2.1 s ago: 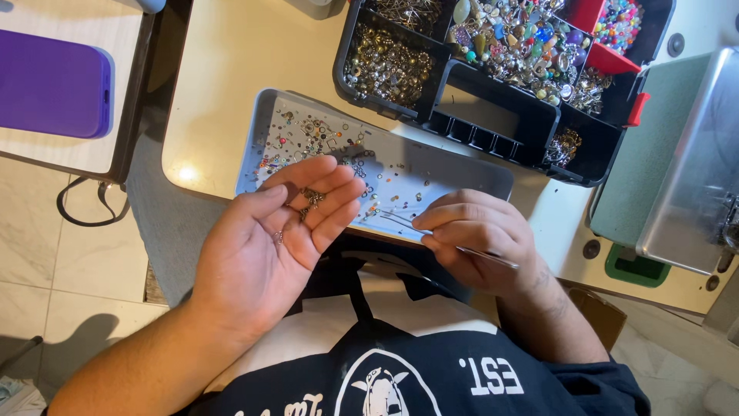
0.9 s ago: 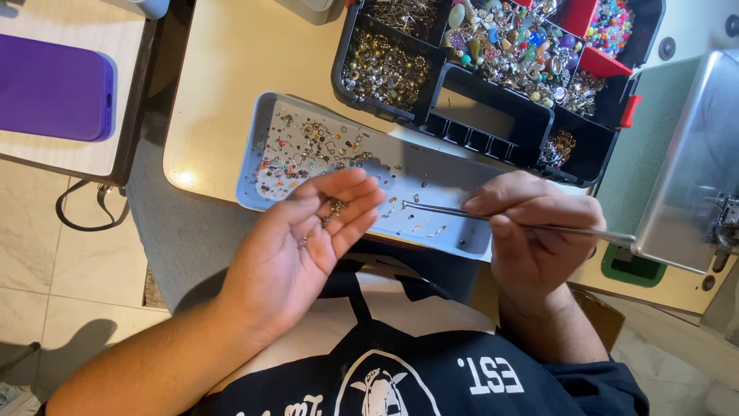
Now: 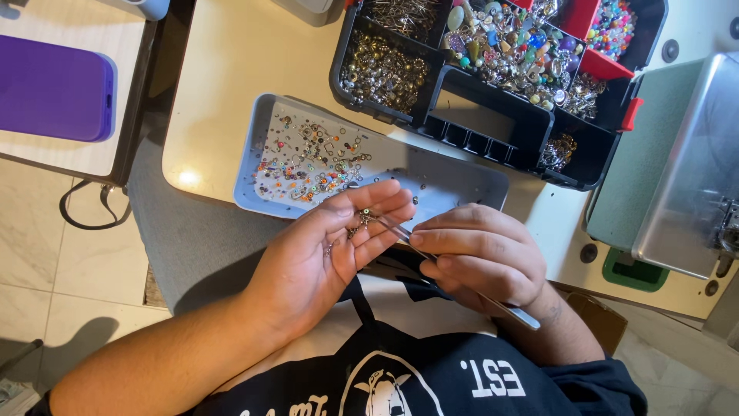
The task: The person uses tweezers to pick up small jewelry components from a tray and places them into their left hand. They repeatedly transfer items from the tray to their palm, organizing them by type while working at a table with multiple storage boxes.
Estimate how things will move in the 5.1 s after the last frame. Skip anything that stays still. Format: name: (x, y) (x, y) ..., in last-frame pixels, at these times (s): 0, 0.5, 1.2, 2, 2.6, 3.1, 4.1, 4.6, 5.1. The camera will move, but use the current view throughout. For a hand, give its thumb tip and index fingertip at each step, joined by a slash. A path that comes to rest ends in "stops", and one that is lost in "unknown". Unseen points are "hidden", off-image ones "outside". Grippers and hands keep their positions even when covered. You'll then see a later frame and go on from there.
metal tweezers: (455, 269) (446, 257) (438, 270) (478, 248) (461, 209) (438, 204) (413, 233) (422, 201) (464, 208)
bunch of small metal jewelry pieces: (361, 220) (357, 221) (355, 223) (304, 201) (277, 215) (283, 205) (323, 206) (273, 193) (292, 194)
left hand: (346, 204)/(395, 188) (346, 205)/(393, 189) (340, 204)/(389, 188) (280, 185)/(327, 162) (272, 187)/(300, 149) (275, 191)/(298, 149) (305, 180)/(354, 154) (251, 171)/(285, 149) (274, 176)/(313, 145)
right hand: (429, 269)/(444, 264) (427, 256)/(440, 252) (413, 269)/(427, 268) (447, 243)/(466, 242) (439, 213)/(448, 202) (412, 203)/(426, 199) (391, 245)/(384, 228) (404, 205)/(418, 201) (438, 206)/(451, 203)

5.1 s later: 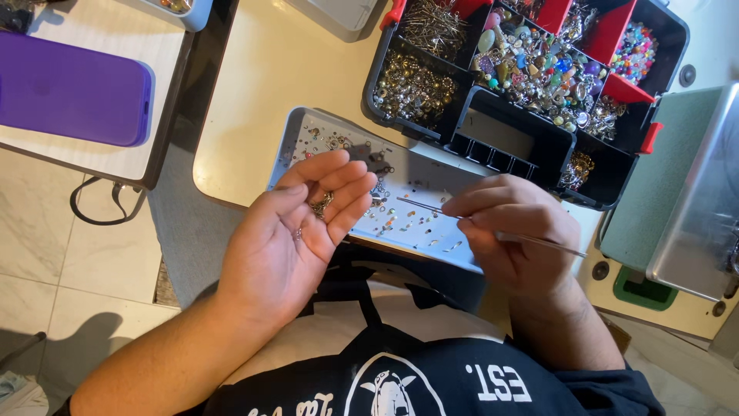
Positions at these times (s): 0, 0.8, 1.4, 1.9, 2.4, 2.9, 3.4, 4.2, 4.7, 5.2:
metal tweezers: (491, 226) (467, 215) (493, 234) (458, 235) (460, 235) (456, 233) (472, 222) (494, 232) (491, 216) (449, 187)
bunch of small metal jewelry pieces: (321, 206) (315, 197) (329, 190) (326, 190) (325, 190) (328, 192) (326, 192) (326, 192) (320, 191) (314, 189)
left hand: (305, 188)/(343, 159) (299, 179)/(337, 148) (313, 167)/(355, 138) (307, 168)/(349, 139) (306, 170)/(348, 141) (309, 170)/(349, 144) (310, 170)/(351, 143) (310, 170)/(351, 143) (303, 173)/(341, 139) (293, 172)/(334, 138)
right hand: (465, 224)/(478, 221) (438, 214)/(448, 216) (465, 230)/(485, 225) (438, 239)/(452, 235) (438, 237)/(453, 234) (435, 236)/(449, 231) (450, 220)/(466, 216) (470, 223)/(484, 227) (462, 212)/(483, 212) (424, 184)/(440, 183)

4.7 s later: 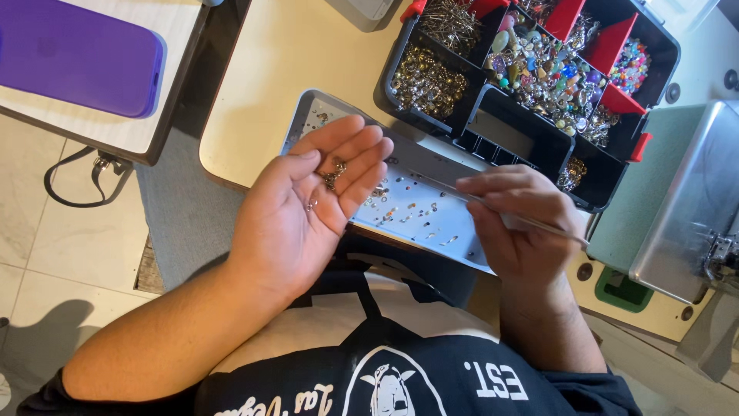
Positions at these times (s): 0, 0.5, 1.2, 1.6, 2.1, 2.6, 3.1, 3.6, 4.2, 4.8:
metal tweezers: (499, 208) (457, 179) (485, 205) (438, 217) (438, 221) (482, 235) (433, 220) (478, 227) (442, 225) (435, 224)
bunch of small metal jewelry pieces: (334, 173) (326, 172) (312, 167) (295, 168) (305, 179) (337, 194) (266, 174) (306, 190) (297, 186) (297, 189)
left hand: (318, 155)/(358, 124) (308, 153)/(349, 123) (293, 148)/(329, 114) (274, 151)/(308, 117) (283, 162)/(324, 134) (326, 177)/(367, 149) (240, 157)/(279, 123) (284, 174)/(326, 145) (271, 170)/(311, 139) (273, 171)/(313, 144)
right hand: (470, 203)/(492, 203) (433, 175)/(450, 175) (456, 205)/(476, 198) (415, 214)/(428, 213) (416, 219)/(428, 221) (446, 232)/(475, 227) (407, 217)/(423, 217) (453, 224)/(467, 220) (417, 224)/(429, 220) (417, 224)/(423, 218)

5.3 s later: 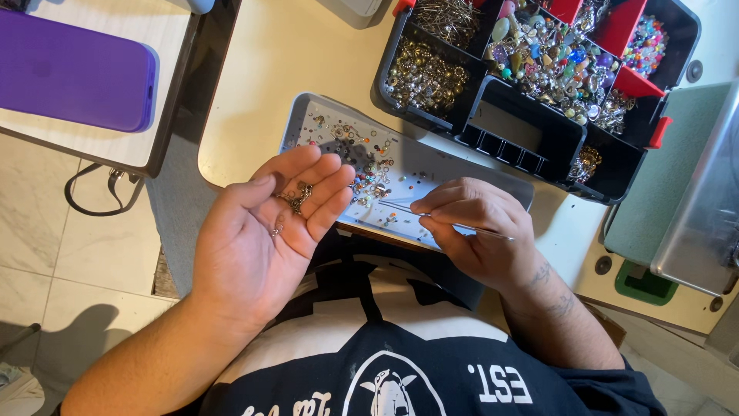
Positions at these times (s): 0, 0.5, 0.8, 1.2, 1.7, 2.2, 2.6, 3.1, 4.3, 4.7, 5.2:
metal tweezers: (446, 221) (505, 244) (502, 259) (490, 253) (498, 249) (495, 246) (539, 231) (526, 250) (451, 199) (483, 241) (468, 222)
bunch of small metal jewelry pieces: (297, 199) (305, 198) (322, 193) (294, 171) (284, 172) (294, 180) (335, 199) (329, 204) (280, 196) (340, 209) (313, 184)
left hand: (273, 182)/(313, 153) (277, 184)/(318, 157) (294, 179)/(333, 155) (255, 158)/(297, 128) (245, 159)/(284, 130) (259, 167)/(297, 140) (312, 183)/(355, 163) (309, 184)/(356, 160) (253, 180)/(292, 151) (325, 189)/(370, 163) (292, 168)/(335, 136)
right hand: (424, 219)/(434, 217) (478, 244)/(492, 241) (477, 265)/(485, 254) (483, 262)/(475, 255) (481, 257)/(486, 250) (474, 255)/(481, 249) (508, 233)/(529, 227) (484, 245)/(510, 244) (421, 200)/(436, 199) (448, 237)/(456, 236) (441, 227)/(453, 217)

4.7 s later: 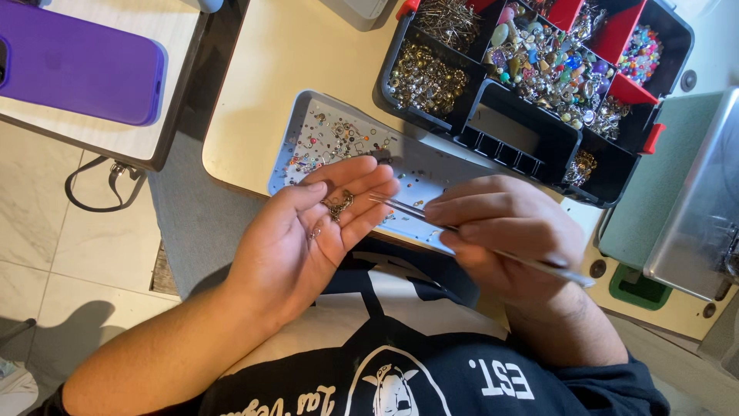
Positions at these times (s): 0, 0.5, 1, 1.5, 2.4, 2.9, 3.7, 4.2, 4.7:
metal tweezers: (479, 239) (465, 221) (478, 221) (511, 194) (460, 178) (467, 222) (472, 185) (477, 185) (474, 180)
bunch of small metal jewelry pieces: (339, 206) (314, 181) (315, 187) (297, 188) (293, 194) (346, 197) (328, 190) stops
left hand: (326, 186)/(370, 162) (294, 165)/(337, 135) (296, 172)/(339, 144) (273, 174)/(311, 143) (269, 178)/(311, 153) (333, 181)/(376, 155) (310, 173)/(350, 151) stops
right hand: (445, 235)/(452, 234) (438, 226)/(450, 216) (454, 219)/(467, 218) (472, 193)/(499, 187) (429, 172)/(444, 175) (426, 221)/(450, 215) (440, 181)/(458, 184) (451, 179)/(467, 182) (449, 174)/(464, 176)

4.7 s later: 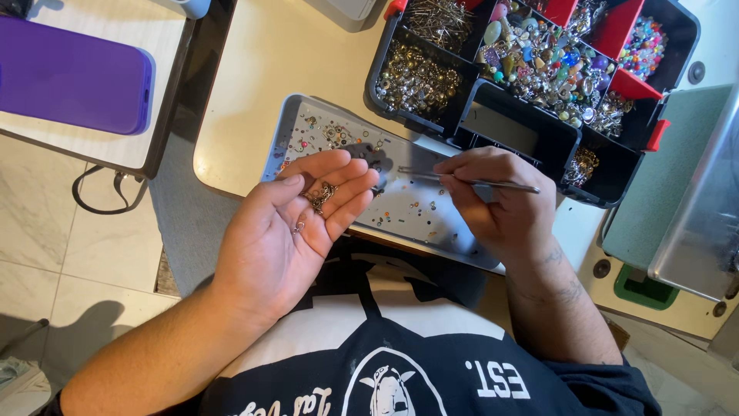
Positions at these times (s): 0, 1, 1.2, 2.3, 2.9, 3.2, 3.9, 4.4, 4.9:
metal tweezers: (468, 181) (488, 190) (506, 192) (541, 221) (522, 247) (505, 262) (491, 266) (505, 259) (613, 230)
bunch of small metal jewelry pieces: (321, 196) (322, 198) (338, 205) (371, 210) (386, 212) stops
left hand: (300, 181)/(342, 159) (305, 188)/(346, 165) (322, 190)/(364, 170) (363, 190)/(402, 176) (380, 193)/(415, 177) (375, 194)/(411, 177) (378, 192)/(416, 179) (393, 203)/(420, 185) (383, 197)/(416, 179)
right hand: (443, 176)/(458, 178) (464, 182)/(481, 184) (475, 185)/(494, 182) (522, 215)/(542, 211) (500, 239)/(515, 239) (485, 252)/(489, 256) (468, 261)/(482, 258) (482, 250)/(502, 253) (623, 226)/(578, 217)

